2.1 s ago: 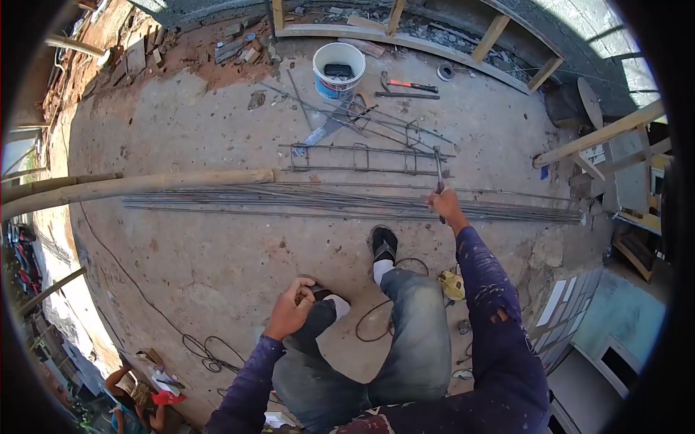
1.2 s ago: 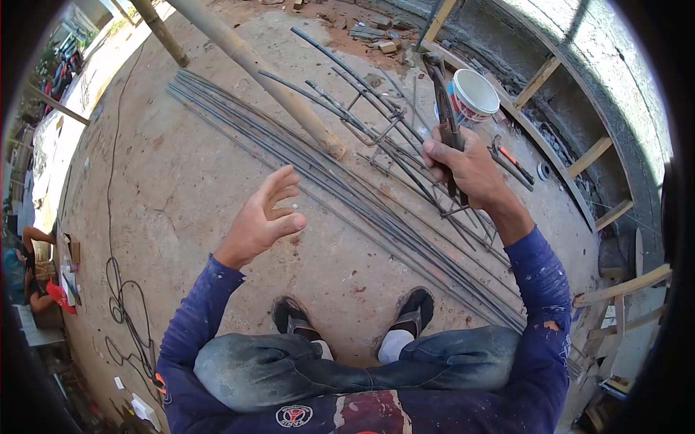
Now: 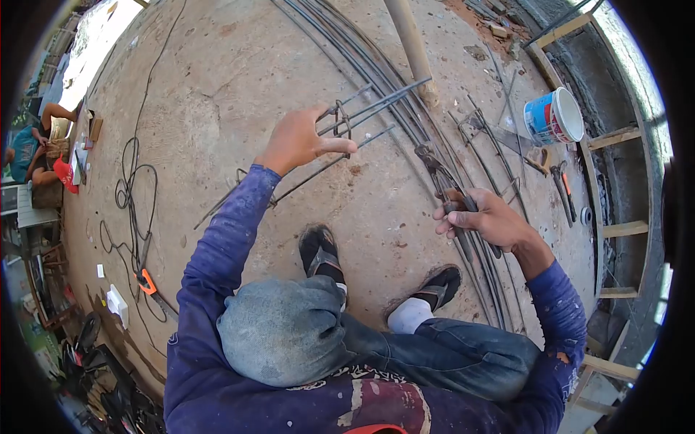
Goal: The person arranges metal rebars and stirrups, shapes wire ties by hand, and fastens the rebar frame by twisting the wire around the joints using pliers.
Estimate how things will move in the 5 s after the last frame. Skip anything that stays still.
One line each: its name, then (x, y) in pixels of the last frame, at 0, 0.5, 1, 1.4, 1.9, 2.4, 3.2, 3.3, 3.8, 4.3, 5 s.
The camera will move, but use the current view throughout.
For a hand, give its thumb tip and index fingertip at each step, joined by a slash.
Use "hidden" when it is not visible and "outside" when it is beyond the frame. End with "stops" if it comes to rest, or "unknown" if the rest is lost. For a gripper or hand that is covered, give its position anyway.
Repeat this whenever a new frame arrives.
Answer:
steel pincer pliers: (454, 193) (444, 216) (409, 214) (410, 215) (409, 223) (418, 202) (411, 215) (412, 217) (423, 221) (425, 221) (404, 204)
short four-rod rebar frame: (304, 150) (334, 174) (332, 188) (339, 191) (342, 194) (338, 177) (344, 179) (343, 180) (339, 183) (312, 157) (308, 177)
square steel stirrup: (341, 125) (366, 158) (369, 173) (373, 178) (376, 183) (370, 163) (374, 166) (374, 167) (368, 171) (343, 129) (352, 143)
left hand: (355, 155)/(327, 109) (345, 187)/(354, 148) (343, 194)/(368, 163) (345, 201)/(372, 168) (346, 205)/(376, 172) (340, 178)/(373, 149) (341, 182)/(373, 152) (343, 183)/(373, 152) (357, 196)/(343, 151) (324, 174)/(305, 128) (321, 198)/(319, 164)
right hand: (453, 215)/(445, 211) (450, 234)/(442, 219) (421, 235)/(401, 214) (415, 229)/(401, 218) (400, 222)/(396, 235) (429, 209)/(431, 200) (415, 231)/(405, 217) (417, 233)/(406, 218) (427, 240)/(419, 227) (426, 239)/(422, 234) (405, 222)/(398, 206)

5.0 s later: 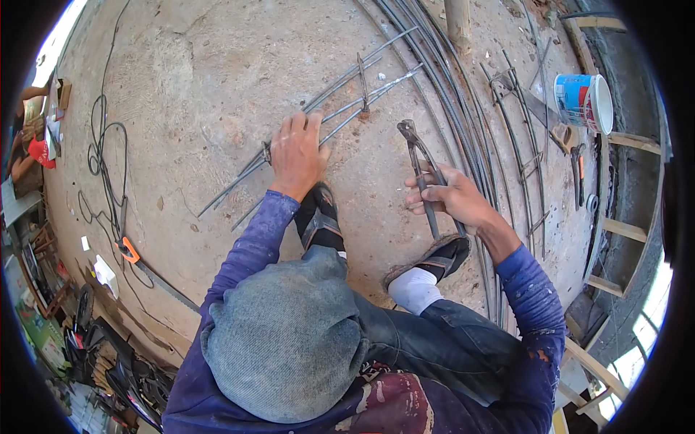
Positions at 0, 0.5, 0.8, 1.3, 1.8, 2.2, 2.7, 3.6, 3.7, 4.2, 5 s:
steel pincer pliers: (426, 168) (385, 161) (378, 154) (376, 160) (399, 140) (400, 133) (396, 151) (415, 127) (413, 130) (407, 138) (406, 140)
short four-rod rebar frame: (306, 128) (310, 122) (314, 122) (317, 121) (313, 121) (307, 114) (313, 114) (316, 110) stops
left hand: (320, 150)/(320, 109) (326, 144)/(353, 88) (327, 140)/(355, 90) (323, 141)/(357, 92) (316, 136)/(356, 90) (313, 132)/(355, 88) (313, 130)/(355, 87) (308, 131)/(356, 92) stops
right hand: (426, 192)/(417, 169) (393, 177)/(372, 152) (385, 172)/(364, 146) (372, 163)/(357, 150) (396, 154)/(403, 159) (403, 149)/(400, 139) (399, 166)/(386, 150) (418, 130)/(408, 142) (413, 134)/(407, 148) (413, 141)/(399, 146) (399, 136)/(399, 157)

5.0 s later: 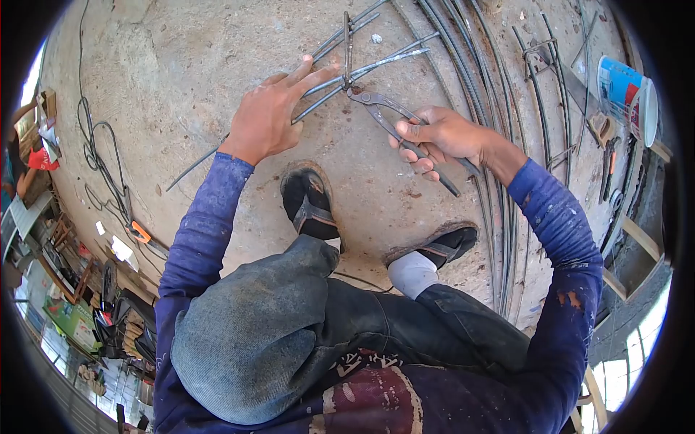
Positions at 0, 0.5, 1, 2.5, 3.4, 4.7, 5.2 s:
steel pincer pliers: (404, 130) (403, 107) (406, 120) (336, 136) (411, 129) (404, 133) (413, 148)
short four-rod rebar frame: (295, 92) (290, 90) (283, 94) (284, 80) (289, 105) (301, 146) (308, 152)
square steel stirrup: (347, 50) (347, 49) (347, 48) (341, 29) (351, 37) (414, 61) (430, 79)
left hand: (284, 117)/(335, 67) (281, 113)/(332, 62) (282, 112)/(333, 63) (297, 93)/(298, 72) (276, 143)/(257, 98) (282, 186)/(266, 167) (285, 193)/(278, 182)
right hand: (395, 127)/(395, 148) (411, 114)/(412, 104) (397, 121)/(397, 139) (331, 115)/(322, 139) (394, 153)/(398, 129) (411, 153)/(415, 148) (417, 187)/(419, 166)

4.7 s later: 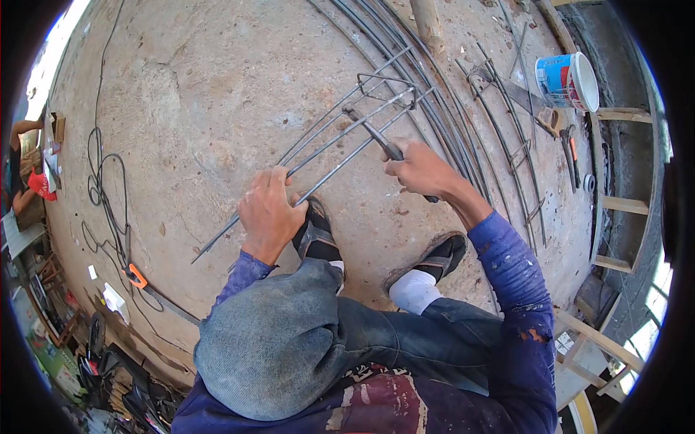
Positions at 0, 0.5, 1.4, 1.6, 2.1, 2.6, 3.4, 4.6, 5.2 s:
steel pincer pliers: (387, 146) (396, 152) (378, 157) (395, 135) (368, 153) (359, 176) (371, 143) (400, 120) (379, 120)
short four-rod rebar frame: (309, 163) (315, 169) (312, 189) (305, 195) (284, 177) (278, 160) (283, 179) (282, 167) (287, 172)
square steel stirrup: (387, 91) (399, 104) (383, 112) (374, 119) (370, 116) (359, 96) (378, 100) (366, 96) (384, 81)
left hand: (294, 198)/(282, 179) (295, 207)/(291, 193) (281, 235)/(274, 233) (280, 246)/(268, 243) (293, 200)/(276, 166) (275, 203)/(267, 178) (264, 222)/(257, 216) (276, 172)/(273, 182) (278, 185)/(279, 199)
right hand: (394, 160)/(397, 158) (403, 184)/(402, 173) (405, 173)/(418, 169) (401, 159)/(416, 161) (404, 176)/(418, 167) (385, 200)/(401, 192) (371, 177)/(378, 176) (387, 158)/(399, 147) (393, 157)/(399, 141)

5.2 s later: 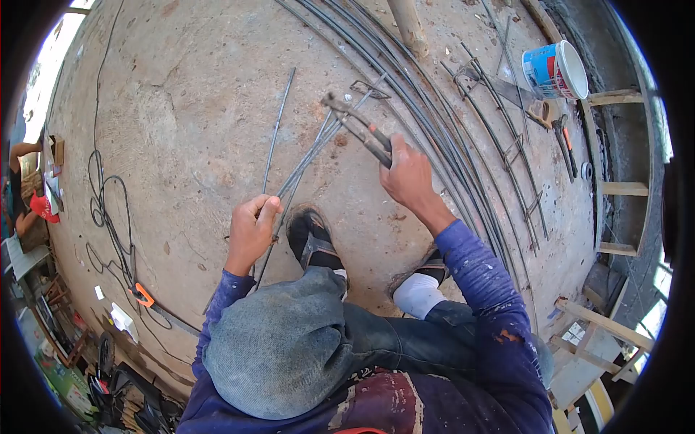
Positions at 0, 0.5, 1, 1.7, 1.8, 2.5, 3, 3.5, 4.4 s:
steel pincer pliers: (364, 130) (400, 121) (367, 177) stops
short four-rod rebar frame: (282, 187) (262, 201) (230, 155) stops
square steel stirrup: (370, 90) (360, 66) (356, 69) (351, 153) (361, 154) (359, 166) (357, 189) (351, 180) (360, 174)
left hand: (275, 199)/(277, 213) (246, 223)/(246, 232) (216, 149)/(210, 143) (354, 136)/(356, 124) (361, 144)/(364, 131) (351, 140)/(355, 141) (347, 138)/(354, 142) (344, 139)/(345, 138) (357, 144)/(360, 154)
right hand: (386, 164)/(391, 148) (399, 152)/(413, 136) (363, 80)/(374, 63) (375, 146)/(380, 121) (368, 153)/(374, 126) (367, 153)/(368, 139) (364, 158)/(364, 150) (367, 155)/(362, 138) (375, 146)/(374, 140)

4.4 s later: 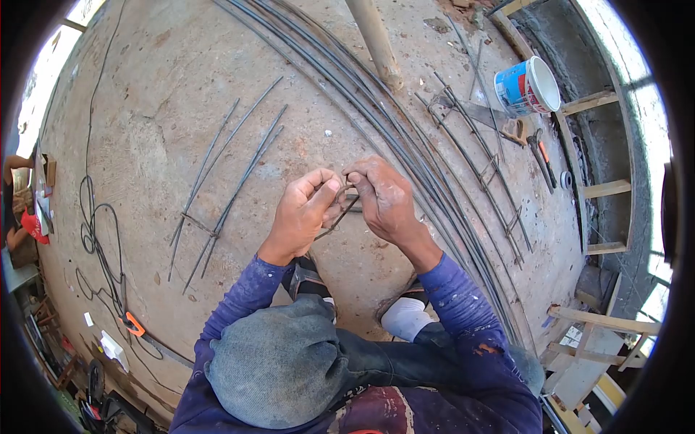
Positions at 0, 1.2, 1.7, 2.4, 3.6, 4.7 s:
square steel stirrup: (340, 206) (344, 184) (334, 180) (340, 172) (344, 195) (331, 183)
left hand: (336, 179)/(339, 187) (337, 179)/(342, 174) (331, 179)/(336, 164) (335, 178)/(339, 169) (326, 183)/(328, 179) (328, 180)/(327, 174)
right hand: (352, 180)/(351, 174) (360, 186)/(359, 167) (348, 183)/(351, 172) (351, 179)/(350, 173) (346, 174)/(334, 181) (353, 186)/(355, 179)

